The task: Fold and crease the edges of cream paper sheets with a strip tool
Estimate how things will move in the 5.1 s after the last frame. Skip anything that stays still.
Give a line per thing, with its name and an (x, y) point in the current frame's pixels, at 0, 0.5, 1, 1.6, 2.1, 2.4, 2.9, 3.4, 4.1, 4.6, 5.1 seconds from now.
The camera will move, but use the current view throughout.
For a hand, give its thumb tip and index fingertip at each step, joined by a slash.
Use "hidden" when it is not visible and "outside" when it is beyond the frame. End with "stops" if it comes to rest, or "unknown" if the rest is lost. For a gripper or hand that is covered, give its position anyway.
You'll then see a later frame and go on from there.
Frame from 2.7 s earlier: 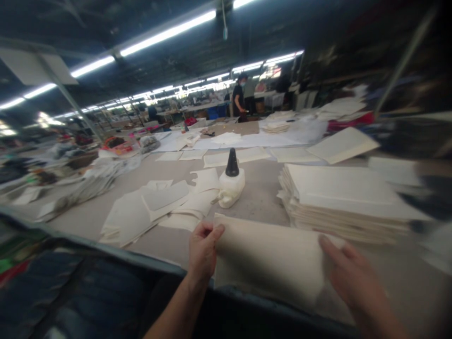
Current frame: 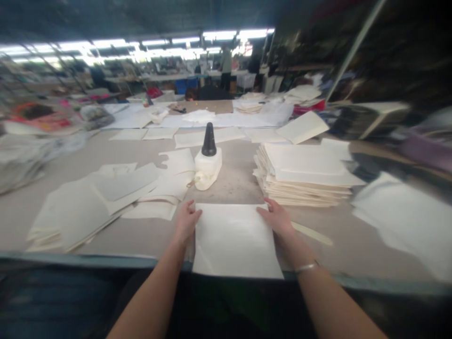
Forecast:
left hand: (201, 210)/(194, 201) (199, 213)/(199, 206) (252, 225)/(240, 207) (224, 229)/(213, 209) (219, 229)/(213, 209) (222, 228)/(212, 208) (258, 259)/(239, 228) (228, 259)/(209, 232) (248, 303)/(239, 269) (244, 305)/(235, 267) (238, 301)/(234, 270)
right hand: (259, 208)/(263, 200) (260, 213)/(254, 204) (259, 218)/(249, 209) (256, 216)/(248, 206) (220, 224)/(228, 208) (246, 220)/(253, 207) (248, 221)/(251, 208) (245, 225)/(248, 212) (224, 227)/(229, 212) (206, 232)/(203, 217) (231, 238)/(233, 223)

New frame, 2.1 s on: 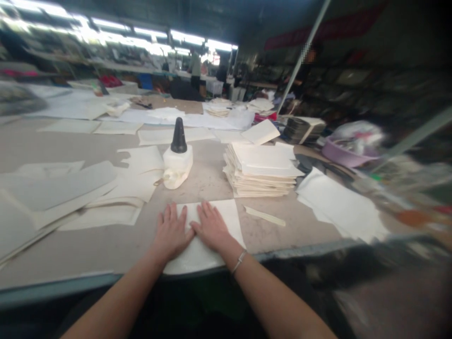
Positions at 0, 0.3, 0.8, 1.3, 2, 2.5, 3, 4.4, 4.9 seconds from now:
cream paper sheet: (203, 237) (205, 235) (211, 234) (209, 237) (203, 235) (202, 238) (200, 239) (173, 199) (189, 214)
left hand: (191, 227)/(184, 208) (194, 226)/(183, 207) (229, 249)/(211, 224) (201, 256)/(180, 232) (221, 295)/(212, 263) (218, 297)/(208, 262) (212, 295)/(207, 266) unknown
right hand: (192, 221)/(200, 205) (218, 215)/(224, 202) (220, 216)/(222, 204) (217, 220)/(219, 207) (196, 225)/(201, 209) (177, 233)/(174, 217) (203, 234)/(205, 220) unknown

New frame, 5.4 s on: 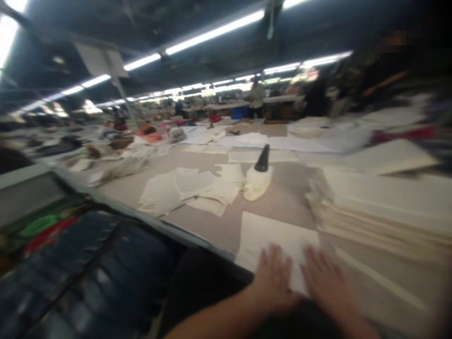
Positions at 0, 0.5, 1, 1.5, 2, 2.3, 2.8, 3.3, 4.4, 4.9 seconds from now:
cream paper sheet: (279, 250) (270, 245) (269, 246) (266, 250) (277, 258) (274, 257) (264, 258) (268, 253) (272, 248) (286, 254)
left hand: (316, 304)/(299, 268) (261, 283)/(256, 249) (262, 285)/(257, 249) (268, 278)/(256, 249) (286, 254)/(271, 229) (269, 232)/(254, 214) (267, 230)/(254, 213) (268, 231)/(254, 213) (269, 228)/(257, 214) (272, 290)/(258, 254)

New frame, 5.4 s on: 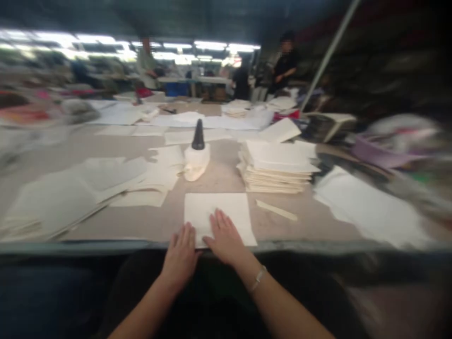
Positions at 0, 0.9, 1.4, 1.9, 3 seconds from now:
cream paper sheet: (218, 218) (219, 217) (226, 207) (214, 186) (228, 237)
left hand: (196, 249)/(195, 230) (193, 240)/(197, 235) (191, 217)/(195, 215) (186, 203)/(180, 201) (204, 250)/(202, 242)
right hand: (208, 237)/(215, 216) (259, 249)/(253, 234) (264, 222)/(257, 217) (295, 182)/(289, 169) (257, 215)/(258, 219)

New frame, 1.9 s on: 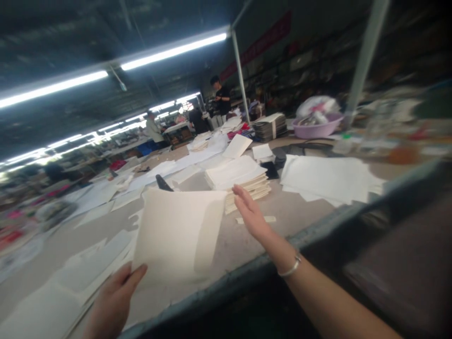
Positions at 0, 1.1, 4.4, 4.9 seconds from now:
cream paper sheet: (178, 234) (212, 277) (205, 255) (197, 256)
left hand: (150, 267)/(149, 266) (193, 307)/(195, 296) unknown
right hand: (234, 199)/(231, 188) (228, 240)/(231, 242) (227, 220)/(228, 229) (203, 245)/(211, 223)

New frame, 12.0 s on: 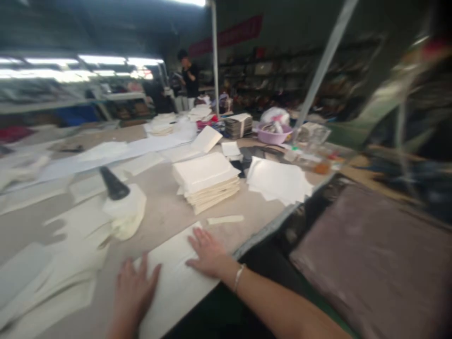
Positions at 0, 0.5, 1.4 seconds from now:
flat cream strip tool: (225, 219) (225, 219) (209, 223)
left hand: (153, 269)/(143, 257) (194, 255)/(191, 239) (203, 253)/(202, 237)
right hand: (182, 266)/(186, 239) (203, 241)/(201, 224) (213, 224)/(215, 225)

